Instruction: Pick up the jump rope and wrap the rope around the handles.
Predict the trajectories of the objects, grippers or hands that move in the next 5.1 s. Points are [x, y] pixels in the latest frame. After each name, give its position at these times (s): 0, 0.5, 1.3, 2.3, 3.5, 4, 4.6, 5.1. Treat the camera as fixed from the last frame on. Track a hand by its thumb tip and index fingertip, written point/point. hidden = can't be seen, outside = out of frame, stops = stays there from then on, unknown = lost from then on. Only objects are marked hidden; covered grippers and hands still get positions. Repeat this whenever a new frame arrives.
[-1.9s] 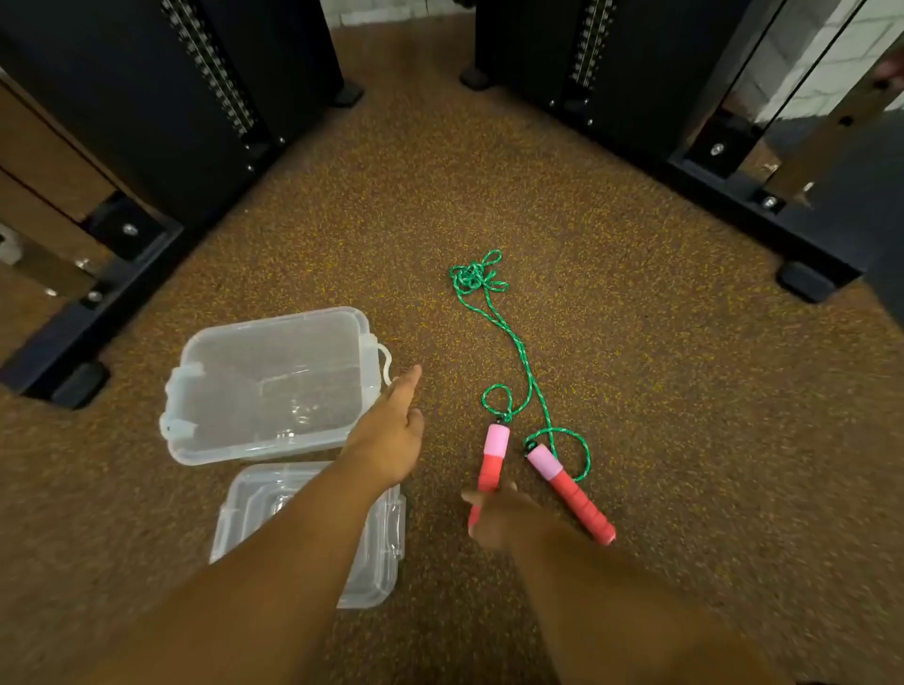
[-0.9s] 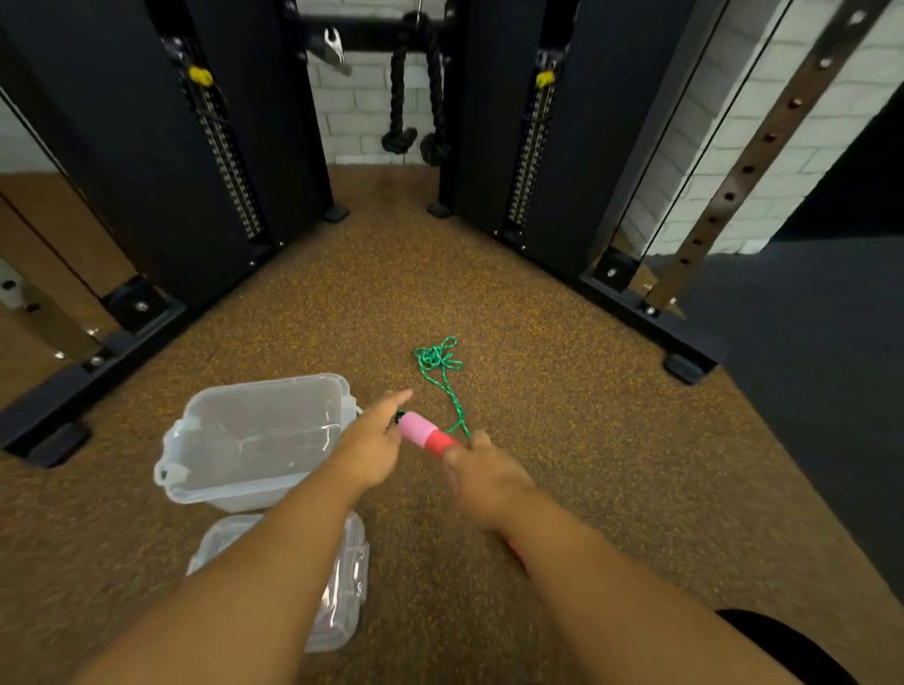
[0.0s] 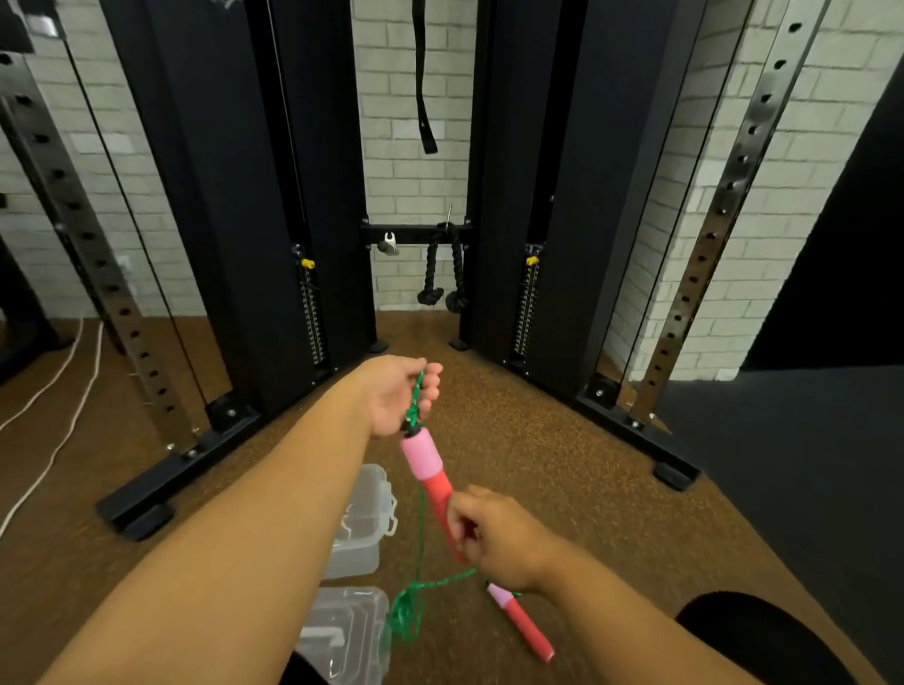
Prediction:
green jump rope with red and pink handles: [422, 459] [461, 433] [448, 454] [427, 452] [452, 440] [439, 427] [449, 435] [437, 411]
left hand: [426, 362]/[444, 372] [483, 341]/[507, 349] [444, 352]/[467, 356] [455, 365]/[467, 309] [484, 424]/[515, 296] [466, 359]/[478, 287] [477, 337]/[515, 284] [431, 312]/[437, 252]
right hand: [472, 538]/[457, 539] [472, 383]/[466, 347] [471, 454]/[484, 459] [464, 457]/[459, 447] [477, 423]/[466, 440] [472, 445]/[474, 447] [503, 369]/[484, 373] [465, 444]/[486, 458]

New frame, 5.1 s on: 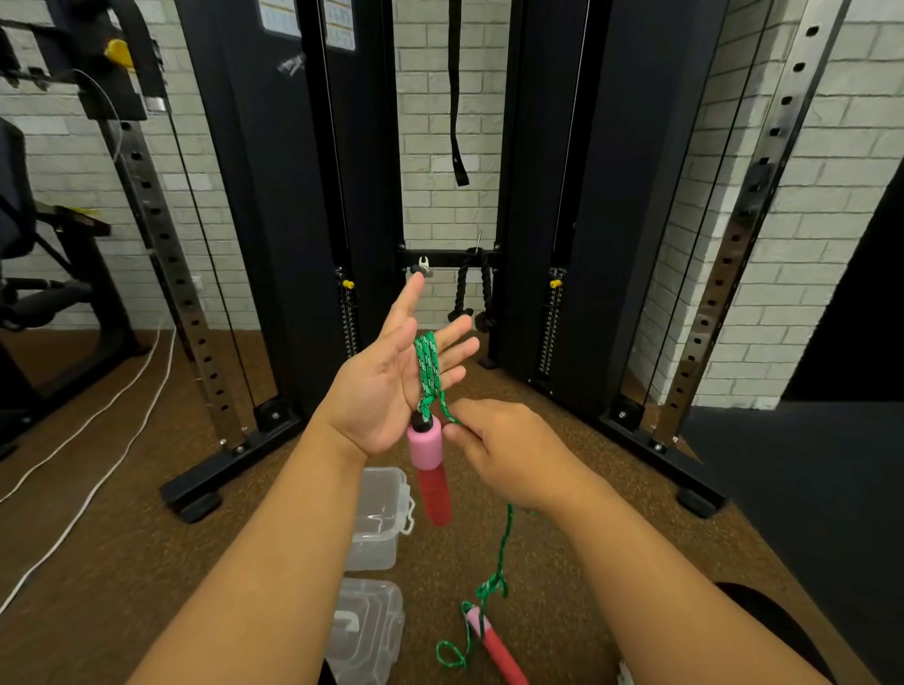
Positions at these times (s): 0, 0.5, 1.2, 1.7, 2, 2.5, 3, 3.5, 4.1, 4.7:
green jump rope with red and pink handles: [428, 403] [438, 437] [443, 410] [439, 403] [442, 421] [444, 401] [443, 387] [436, 357] [441, 402] [437, 349]
left hand: [416, 320]/[426, 274] [463, 360]/[478, 328] [429, 320]/[448, 280] [429, 319]/[432, 276] [457, 352]/[461, 311] [447, 325]/[463, 285] [432, 322]/[437, 274] [408, 291]/[413, 240] [444, 319]/[470, 286] [405, 283]/[412, 232]
right hand: [444, 427]/[461, 439] [463, 392]/[465, 388] [470, 402]/[459, 396] [452, 439]/[461, 444] [466, 388]/[470, 390] [488, 356]/[469, 353] [453, 425]/[464, 424] [484, 401]/[483, 411] [479, 351]/[478, 351] [454, 410]/[444, 385]

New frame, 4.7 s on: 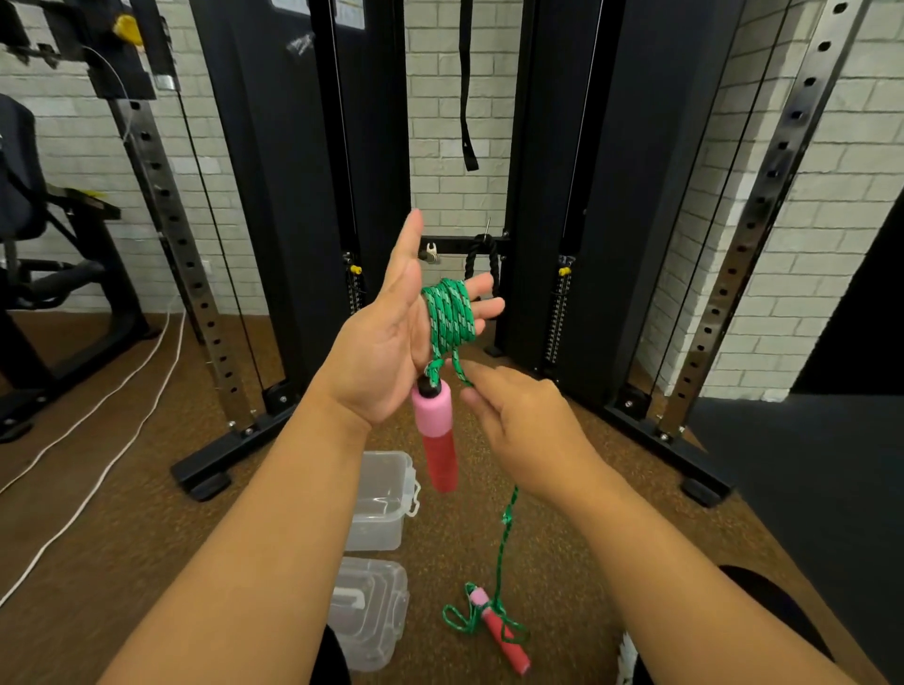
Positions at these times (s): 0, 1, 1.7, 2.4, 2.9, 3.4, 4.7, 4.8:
green jump rope with red and pink handles: [446, 328] [460, 364] [454, 387] [468, 354] [458, 373] [467, 384] [472, 416] [470, 404]
left hand: [417, 259]/[423, 209] [462, 314]/[484, 254] [457, 315]/[475, 278] [441, 283]/[447, 234] [446, 307]/[445, 263] [470, 325]/[491, 269] [464, 336]/[501, 304] [467, 336]/[497, 292]
right hand: [463, 389]/[453, 365] [484, 370]/[465, 359] [460, 379]/[475, 370] [470, 394]/[477, 409] [454, 401]/[479, 420] [498, 331]/[494, 342] [502, 360]/[498, 368] [503, 379]/[490, 382]

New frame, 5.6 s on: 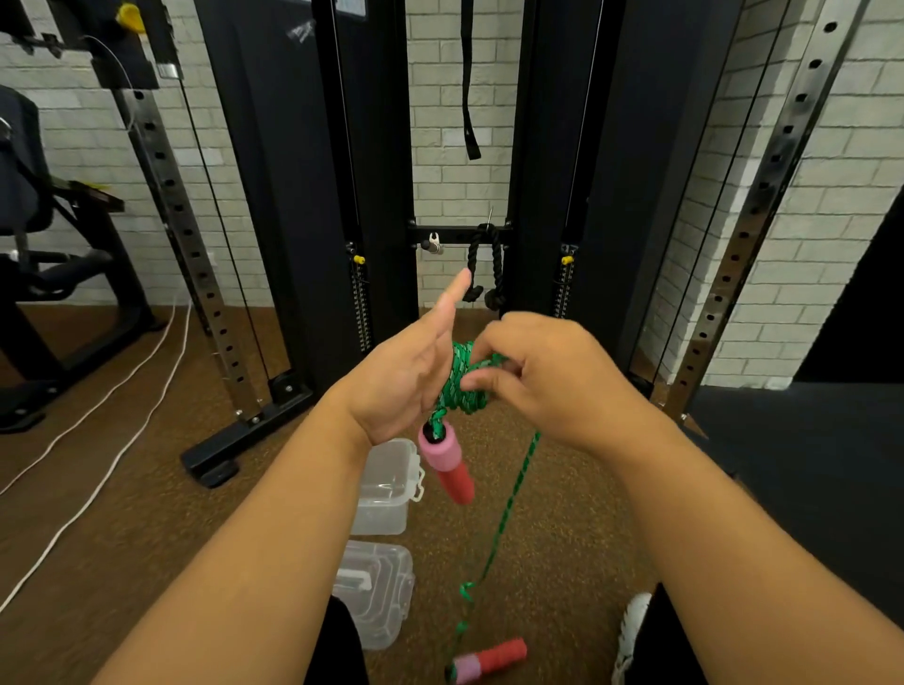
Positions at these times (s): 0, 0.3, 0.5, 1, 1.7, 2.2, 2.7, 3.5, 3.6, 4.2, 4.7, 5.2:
green jump rope with red and pink handles: [463, 384] [477, 379] [476, 363] [456, 331] [456, 377] [480, 363] [453, 330] [463, 385] [468, 379] [451, 303] [460, 357] [466, 373]
left hand: [454, 296]/[473, 271] [450, 278]/[504, 270] [434, 261]/[494, 248] [421, 259]/[434, 221] [480, 292]/[485, 266] [447, 278]/[491, 251] [423, 270]/[427, 219] [490, 335]/[501, 265] [497, 374]/[501, 267] [464, 295]/[435, 198] [457, 286]/[468, 245] [469, 312]/[502, 262]
right hand: [459, 376]/[473, 366] [498, 323]/[486, 324] [501, 358]/[480, 351] [472, 393]/[464, 387] [467, 365]/[477, 356] [502, 361]/[479, 362] [474, 397]/[461, 381] [498, 338]/[489, 335] [511, 321]/[495, 315] [482, 377]/[457, 369] [455, 379]/[473, 385] [504, 329]/[489, 331]

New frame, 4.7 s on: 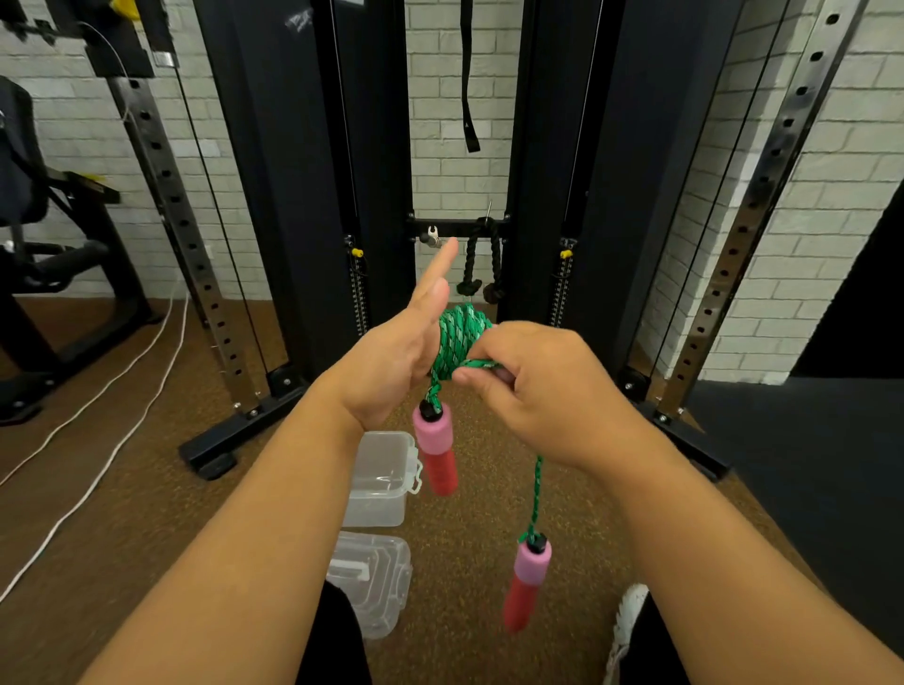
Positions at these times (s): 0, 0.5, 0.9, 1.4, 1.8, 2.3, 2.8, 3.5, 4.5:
green jump rope with red and pink handles: [458, 347] [464, 364] [455, 315] [451, 359] [466, 378] [468, 362] [467, 350] [467, 368] [427, 383]
left hand: [455, 277]/[466, 236] [467, 303]/[500, 253] [417, 253]/[427, 201] [454, 295]/[458, 249] [464, 294]/[503, 268] [483, 335]/[474, 235] [473, 302]/[457, 222] [465, 269]/[489, 265] [444, 397]/[448, 346]
right hand: [452, 370]/[471, 376] [502, 321]/[487, 323] [474, 381]/[456, 359] [459, 370]/[469, 368] [506, 320]/[498, 320] [497, 330]/[472, 343] [507, 309]/[451, 311] [471, 355]/[444, 322] [423, 397]/[412, 371]

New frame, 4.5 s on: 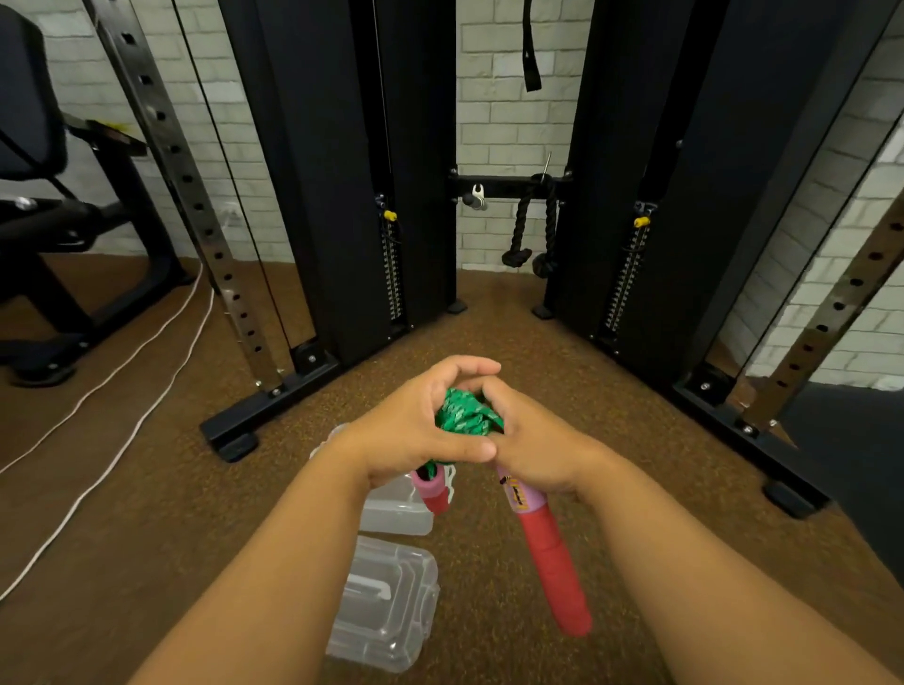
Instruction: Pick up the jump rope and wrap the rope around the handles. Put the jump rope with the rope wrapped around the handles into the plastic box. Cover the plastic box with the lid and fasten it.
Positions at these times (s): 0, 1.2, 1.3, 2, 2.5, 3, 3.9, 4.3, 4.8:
green jump rope with red and pink handles: [469, 424] [529, 434] [531, 431] [540, 470] [542, 494] [533, 535] [528, 558] [526, 550] [521, 547]
clear plastic box: [388, 494] [387, 460] [387, 458] [519, 547] [535, 574] stops
right hand: [463, 442]/[448, 400] [549, 449]/[531, 412] [548, 446]/[530, 410] [538, 465]/[530, 443] [536, 488]/[528, 464] [542, 535]/[538, 517] [525, 596]/[537, 593] [527, 594]/[533, 558] [471, 611]/[472, 561]

